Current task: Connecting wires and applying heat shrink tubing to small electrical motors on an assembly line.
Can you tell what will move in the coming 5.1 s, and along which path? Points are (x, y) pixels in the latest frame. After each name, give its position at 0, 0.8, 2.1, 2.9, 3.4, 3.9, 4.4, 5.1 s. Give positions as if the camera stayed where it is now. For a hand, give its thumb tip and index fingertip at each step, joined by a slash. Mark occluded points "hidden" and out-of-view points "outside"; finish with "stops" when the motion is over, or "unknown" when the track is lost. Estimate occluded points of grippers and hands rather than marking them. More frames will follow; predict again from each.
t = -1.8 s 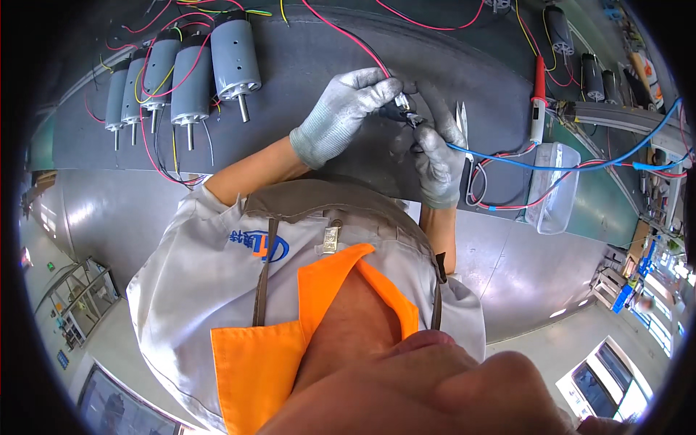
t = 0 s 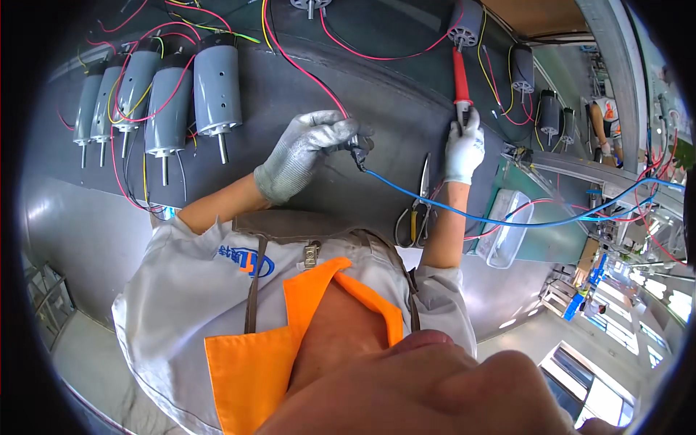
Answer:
red and white test probe: (461, 87) (336, 100) (502, 140) stops
blue test lead with clip: (446, 207) (431, 212) (473, 149) (558, 189) stops
red and black motor leads: (304, 72) (305, 74) (222, 11) (210, 7) hidden hidden hidden hidden
grey motor with wires: (465, 22) (465, 22) (465, 22) (443, 28) (360, 165) (354, 205) (410, 207) (354, 156)
left hand: (344, 124)/(357, 126) (344, 131)/(358, 135) (248, 58)/(239, 56) (408, 166)/(400, 160) (325, 134)/(313, 132) (331, 131)/(315, 140) (292, 126)/(296, 121) (354, 95)/(330, 101)
right hand: (450, 122)/(471, 109) (375, 137)/(378, 109) (444, 147)/(435, 132) (421, 47)/(445, 28) (366, 162)/(385, 127) (379, 164)/(369, 138) (428, 195)/(412, 179) (521, 221)/(522, 216)

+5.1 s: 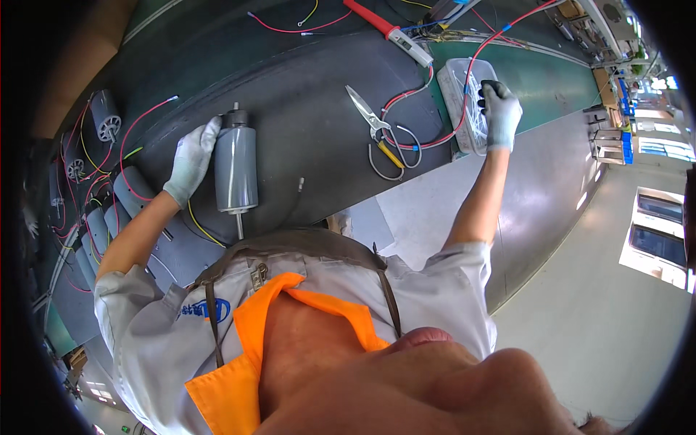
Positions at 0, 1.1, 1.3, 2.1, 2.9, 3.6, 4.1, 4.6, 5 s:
grey motor with wires: (236, 163) (232, 193) (230, 198) (208, 209) (225, 203) (227, 205) (240, 198) (245, 212) (241, 207)
white cable tie: hidden (502, 77) (463, 67) (253, 158) (239, 134) (255, 140) (270, 123) (269, 151) (269, 151)
left hand: (217, 120)/(215, 137) (230, 148)/(220, 163) (234, 148)/(220, 160) (220, 151)/(203, 175) (230, 150)/(233, 146) (249, 149)/(251, 139) (248, 158)/(244, 148) (248, 183)/(251, 170) (256, 168)/(251, 150)
right hand: (479, 85)/(478, 80) (500, 80)/(501, 73) (465, 75)/(464, 69) (268, 151)/(260, 134) (243, 133)/(253, 91) (254, 134)/(246, 123) (278, 100)/(281, 98) (248, 114)/(247, 115) (390, 149)/(394, 126)

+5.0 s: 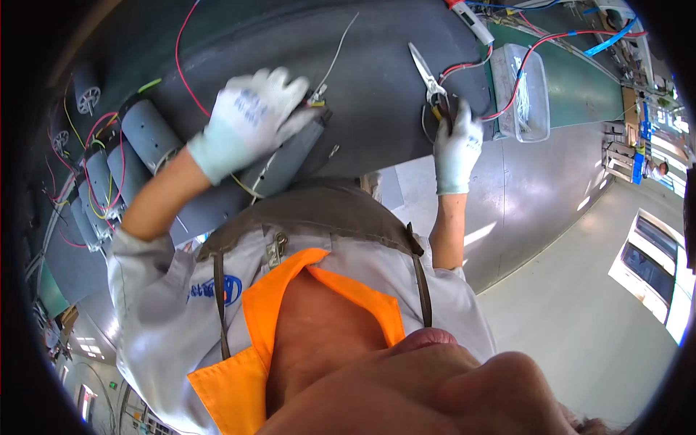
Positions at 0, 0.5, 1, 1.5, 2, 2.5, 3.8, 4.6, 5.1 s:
red and white test probe: (465, 15) (465, 15) (465, 15) (465, 15) (465, 15) (465, 15) (465, 15) outside outside
blue test lead with clip: (522, 8) (522, 8) (522, 8) (522, 8) (540, 3) (413, 127) (416, 92) (334, 73) (249, 117)
scissors with yellow handle: (434, 90) (416, 124) (378, 116) stops
grey motor with wires: (285, 154) (277, 154) (277, 154) (243, 57) hidden hidden hidden hidden (122, 28)
white cable tie: (337, 52) (309, 57) (224, 113) hidden hidden hidden hidden hidden hidden
left hand: (303, 112)/(299, 92) (299, 39)/(319, 41) (236, 106)/(266, 87) (244, 72)/(214, 51) (225, 101)/(234, 95) (280, 69)/(292, 69) (277, 76)/(296, 69) (214, 89)/(237, 79) (178, 150)/(200, 129)
right hand: (442, 117)/(451, 95) (407, 147)/(414, 113) (375, 135)/(383, 99) (266, 65)/(264, 59) (504, 24)/(521, 21) (342, 105)/(334, 84) (329, 98)/(311, 56) (433, 31)/outside (449, 5)/outside

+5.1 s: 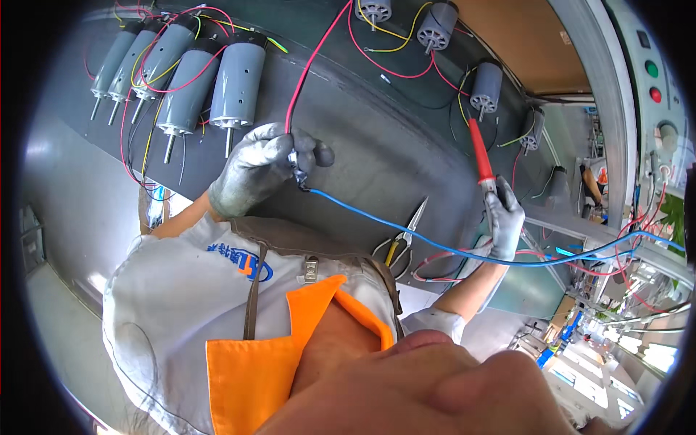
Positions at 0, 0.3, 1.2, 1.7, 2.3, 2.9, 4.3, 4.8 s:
red and white test probe: (484, 169) (426, 72) (492, 179) stops
blue test lead with clip: (408, 231) (413, 234) (409, 226) (517, 241) stops
grey motor with wires: (437, 24) (437, 24) (437, 24) (425, 8) (427, 55) (319, 198) (316, 206) (320, 206)
left hand: (278, 143)/(305, 147) (288, 154)/(315, 159) (294, 102)/(312, 117) (137, 57)/(185, 23) (356, 100)/(359, 76) (330, 164)/(315, 151) (340, 173)/(325, 173) (340, 180)/(310, 171)
right hand: (489, 194)/(499, 178) (448, 102)/(451, 78) (407, 233)/(399, 197) (416, 30)/(413, 12) (416, 77)/(447, 72) (358, 185)/(373, 163) (513, 265)/(514, 264) (400, 211)/(400, 195)

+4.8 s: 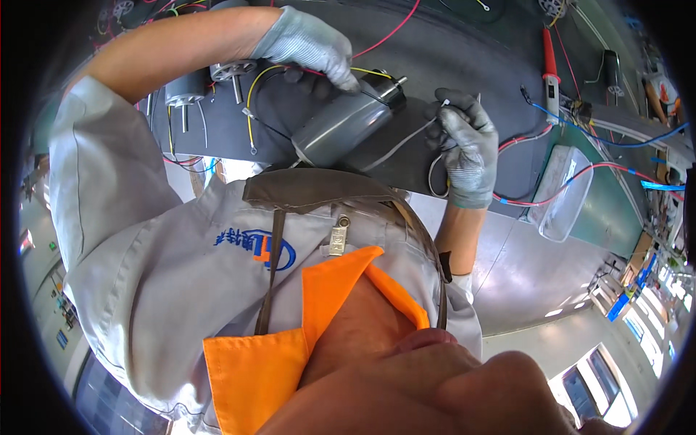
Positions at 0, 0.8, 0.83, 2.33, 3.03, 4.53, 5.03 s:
scissors with yellow handle: (439, 169) (439, 169) (439, 169) (439, 169) (439, 169) (443, 131) (469, 143)
grey motor with wires: (346, 122) (337, 128) (340, 129) (369, 141) (355, 144) (356, 131) (366, 124)
white cable tie: (405, 139) (396, 76) (396, 75) (414, 101) (408, 121) (412, 57) (209, 143)
left hand: (362, 90)/(328, 91) (374, 73)/(371, 81) (376, 76)/(373, 82) (401, 101)/(410, 86) (378, 114)/(386, 105) (417, 28)/(425, 41) (331, 139)/(334, 96)
right hand: (442, 109)/(440, 93) (407, 85)/(412, 72) (409, 84)/(413, 71) (438, 112)/(440, 109) (452, 105)/(433, 102) (430, 162)/(452, 129) (379, 128)/(372, 124)

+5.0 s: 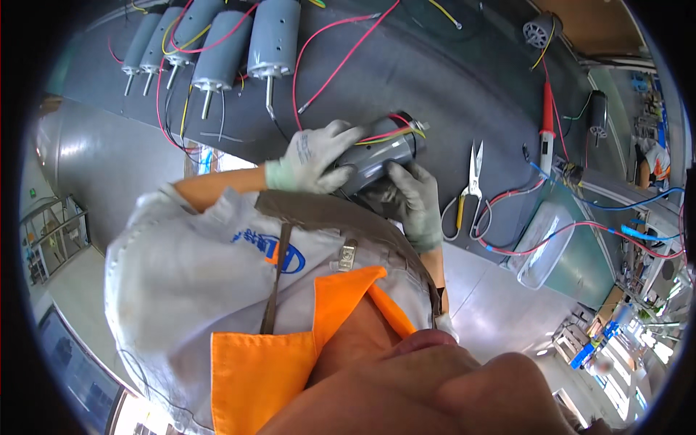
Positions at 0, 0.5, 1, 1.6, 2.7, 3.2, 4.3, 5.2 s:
red and white test probe: (547, 128) (547, 128) (547, 128) (547, 128) (416, 18) (533, 113) stops
blue test lead with clip: (593, 202) (593, 202) (543, 190) (511, 215) (469, 111) (474, 132) (635, 155) hidden
grey motor with wires: (375, 154) outside stops
grey motor with wires: hidden outside outside outside outside outside outside (368, 115)
left hand: (349, 164)/(361, 123) outside (376, 107)/(395, 111) (398, 94)/(407, 99) (333, 57)/(360, 58) (337, 42)/(365, 52) (361, 8)/outside (405, 97)/(380, 97)
right hand: (396, 163)/(387, 157) (437, 75)/(439, 67) (459, 154)/(457, 148) (414, 144)/(425, 106) (438, 35)/(437, 16) (481, 130)/(494, 92) (442, 18)/(449, 10) (269, 159)/(267, 149)

